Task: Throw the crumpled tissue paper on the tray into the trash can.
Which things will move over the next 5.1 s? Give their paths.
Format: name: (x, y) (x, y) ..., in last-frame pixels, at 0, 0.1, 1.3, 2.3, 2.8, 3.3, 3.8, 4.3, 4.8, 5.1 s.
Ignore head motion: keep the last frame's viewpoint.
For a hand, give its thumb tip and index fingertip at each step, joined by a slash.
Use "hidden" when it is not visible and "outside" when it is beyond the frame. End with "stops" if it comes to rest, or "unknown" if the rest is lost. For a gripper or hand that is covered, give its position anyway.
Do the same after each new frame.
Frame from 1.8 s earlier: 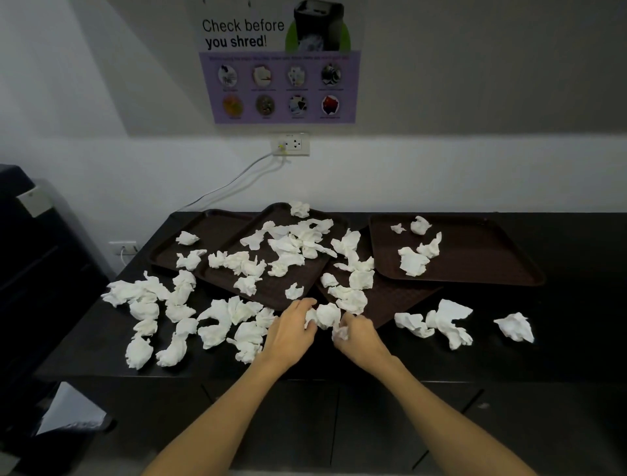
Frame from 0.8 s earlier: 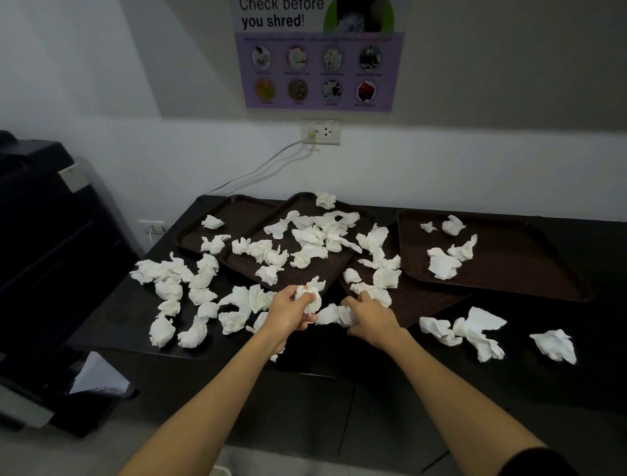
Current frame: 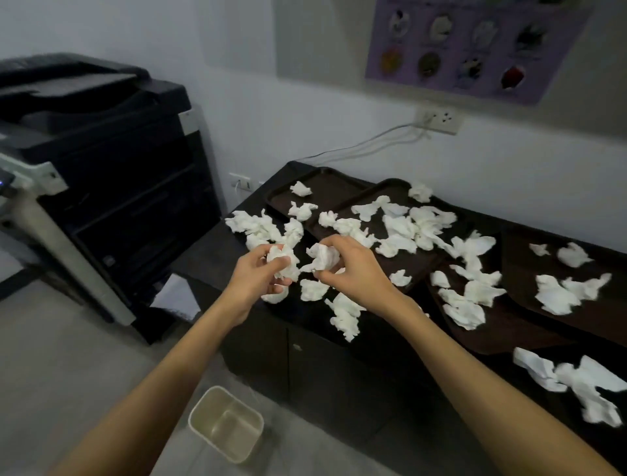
crumpled white tissue: (282, 262) (242, 280) (226, 437) hidden hidden hidden hidden hidden hidden hidden
crumpled white tissue: (321, 258) (281, 271) (241, 432) hidden hidden hidden hidden hidden hidden hidden
pointed white tissue: hidden (405, 314) (405, 314) (405, 314) (405, 314) (403, 315) (417, 294) (424, 273) (432, 304) (434, 300)
large crumpled white tissue: (463, 311) (463, 311) (463, 311) (463, 311) (463, 311) (463, 311) (463, 311) (463, 311) (462, 305) (483, 302)
left hand: (290, 259)/(288, 249) (250, 280)/(249, 270) (228, 434)/(220, 431) (154, 295)/(152, 285) (265, 228)/(264, 216) (372, 286)/(370, 275) (424, 292)/(422, 288) (443, 275)/(433, 269) (430, 292)/(431, 292) (445, 298)/(436, 293)
right hand: (315, 272)/(317, 247) (275, 287)/(275, 261) (244, 437)/(241, 419) (199, 317)/(190, 299) (337, 235)/(330, 222) (407, 314)/(398, 301) (417, 302)/(419, 294) (473, 289)/(463, 275) (463, 316)/(480, 307) (491, 316)/(497, 321)

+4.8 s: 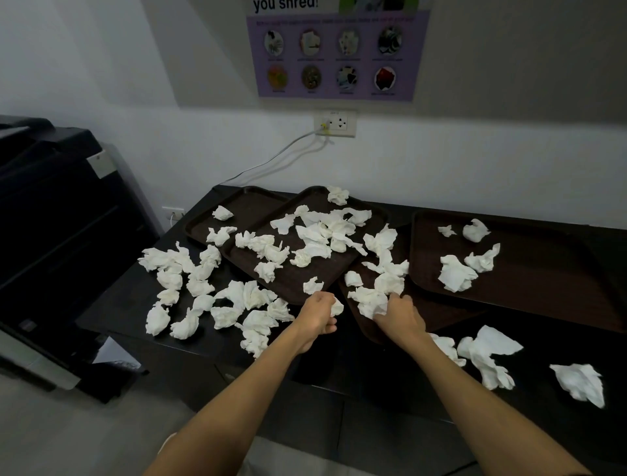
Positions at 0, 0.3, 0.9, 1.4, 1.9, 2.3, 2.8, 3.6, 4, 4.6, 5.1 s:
pointed white tissue: (336, 307) (336, 303) (272, 262) (123, 347) (106, 434) (161, 470) outside hidden hidden hidden hidden
large crumpled white tissue: (369, 301) (382, 295) (312, 250) (141, 324) (130, 434) (186, 463) (204, 475) hidden hidden hidden hidden
left hand: (332, 295)/(337, 295) (344, 299)/(340, 295) (283, 260)/(281, 250) (132, 341)/(134, 334) (112, 432)/(111, 427) (168, 465)/(165, 466) outside (146, 436)/(150, 429) (74, 336)/(82, 328) (278, 243)/(285, 237) (436, 337)/(442, 327)
right hand: (374, 312)/(392, 299) (396, 307)/(400, 311) (334, 259)/(342, 260) (182, 326)/(193, 324) (155, 432)/(155, 432) (204, 459)/(205, 454) (214, 475)/(214, 468) (168, 428)/(162, 417) (112, 345)/(104, 332) (324, 257)/(317, 248) (465, 329)/(452, 317)

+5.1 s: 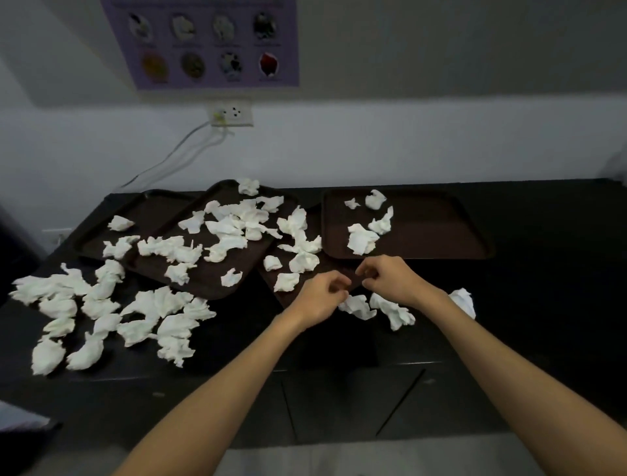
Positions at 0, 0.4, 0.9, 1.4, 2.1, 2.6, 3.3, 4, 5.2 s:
twisted white tissue: (357, 306) (368, 310) (358, 305) (355, 290) (337, 282) (253, 273) outside outside outside
folded white tissue: (382, 301) (382, 301) (382, 301) (378, 298) (372, 264) (281, 258) (71, 417) outside outside
left hand: (346, 295)/(351, 285) (368, 316)/(364, 292) (355, 313)/(355, 299) (356, 299)/(356, 289) (339, 290)/(337, 281) (261, 277)/(256, 270) (31, 435)/(17, 433) outside outside
right hand: (368, 282)/(358, 275) (399, 279)/(385, 273) (399, 271)/(385, 265) (379, 301)/(381, 291) (371, 270)/(374, 258) (285, 264)/(286, 251) (64, 423)/(67, 404) outside outside

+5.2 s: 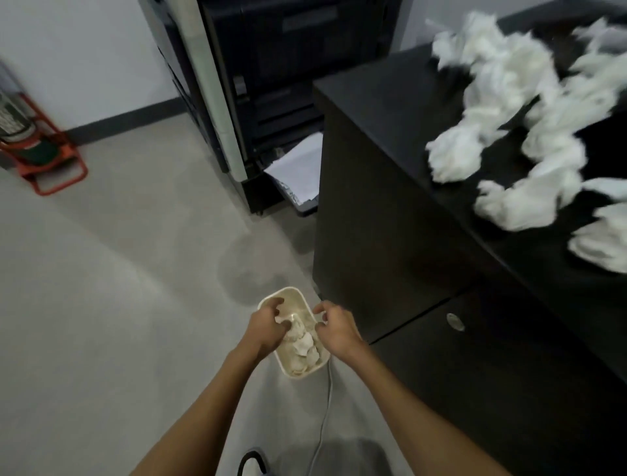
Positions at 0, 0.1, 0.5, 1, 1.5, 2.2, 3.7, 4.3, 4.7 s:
small crumpled white tissue: outside outside outside outside outside outside outside (364, 183) (269, 238)
crumpled white tissue: outside outside outside outside outside outside hidden (474, 214) (319, 258)
left hand: (288, 321)/(281, 298) (282, 305)/(276, 281) (294, 168)/(287, 128) outside unknown
right hand: (322, 324)/(314, 309) (319, 310)/(310, 294) (384, 194)/(361, 163) outside unknown

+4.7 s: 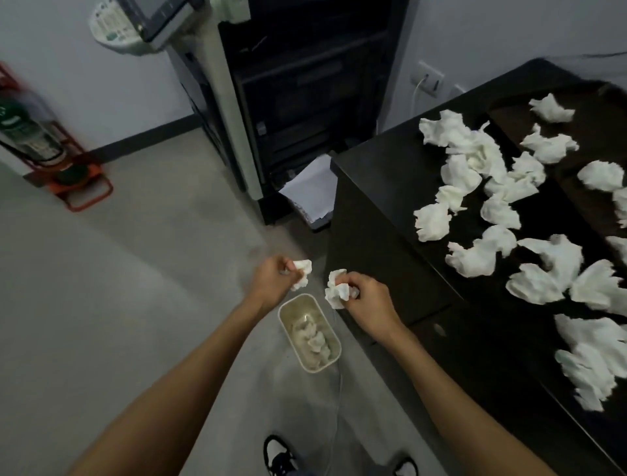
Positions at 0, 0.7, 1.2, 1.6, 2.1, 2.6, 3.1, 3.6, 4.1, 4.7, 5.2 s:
small crumpled white tissue: (301, 273) (298, 328) (301, 341) hidden hidden hidden hidden hidden hidden hidden hidden
crumpled white tissue: (338, 289) (318, 333) (315, 340) (313, 346) (313, 346) hidden hidden hidden hidden hidden hidden
left hand: (300, 274)/(292, 275) (296, 329)/(299, 328) (299, 341)/(301, 336) (290, 318)/(292, 310) (330, 230)/(337, 199) outside outside outside outside outside outside
right hand: (343, 295)/(334, 285) (328, 333)/(319, 328) (324, 343)/(320, 336) (320, 317)/(315, 311) (386, 255)/(375, 229) outside unknown

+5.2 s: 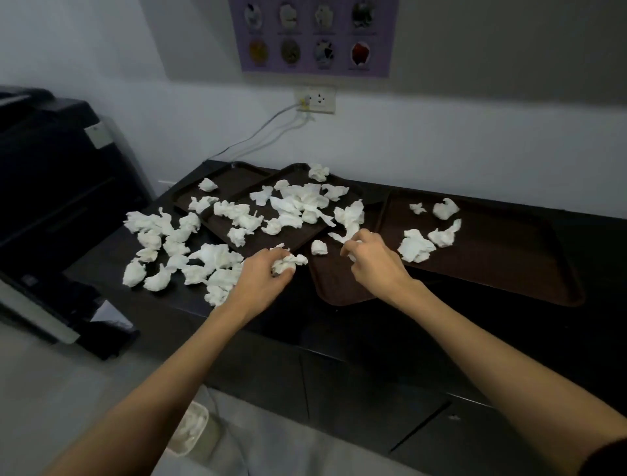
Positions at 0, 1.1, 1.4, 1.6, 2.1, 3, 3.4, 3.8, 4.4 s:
ragged white tissue: (288, 262) (71, 332) (95, 363) (123, 383) (160, 420) hidden hidden hidden hidden
crumpled white tissue: (353, 257) (98, 309) (102, 346) (131, 377) (172, 417) hidden hidden hidden hidden
left hand: (291, 266)/(292, 253) (68, 333)/(74, 329) (97, 362)/(101, 359) (122, 384)/(123, 383) (161, 423)/(155, 418) (78, 375)/(78, 360) (27, 278)/(25, 259) (146, 203)/(145, 183) (313, 205)/(318, 187)
right hand: (363, 259)/(346, 250) (106, 318)/(96, 315) (105, 354)/(95, 353) (136, 379)/(128, 380) (176, 415)/(169, 412) (84, 366)/(84, 349) (42, 270)/(45, 251) (167, 206)/(169, 185) (331, 203)/(331, 185)

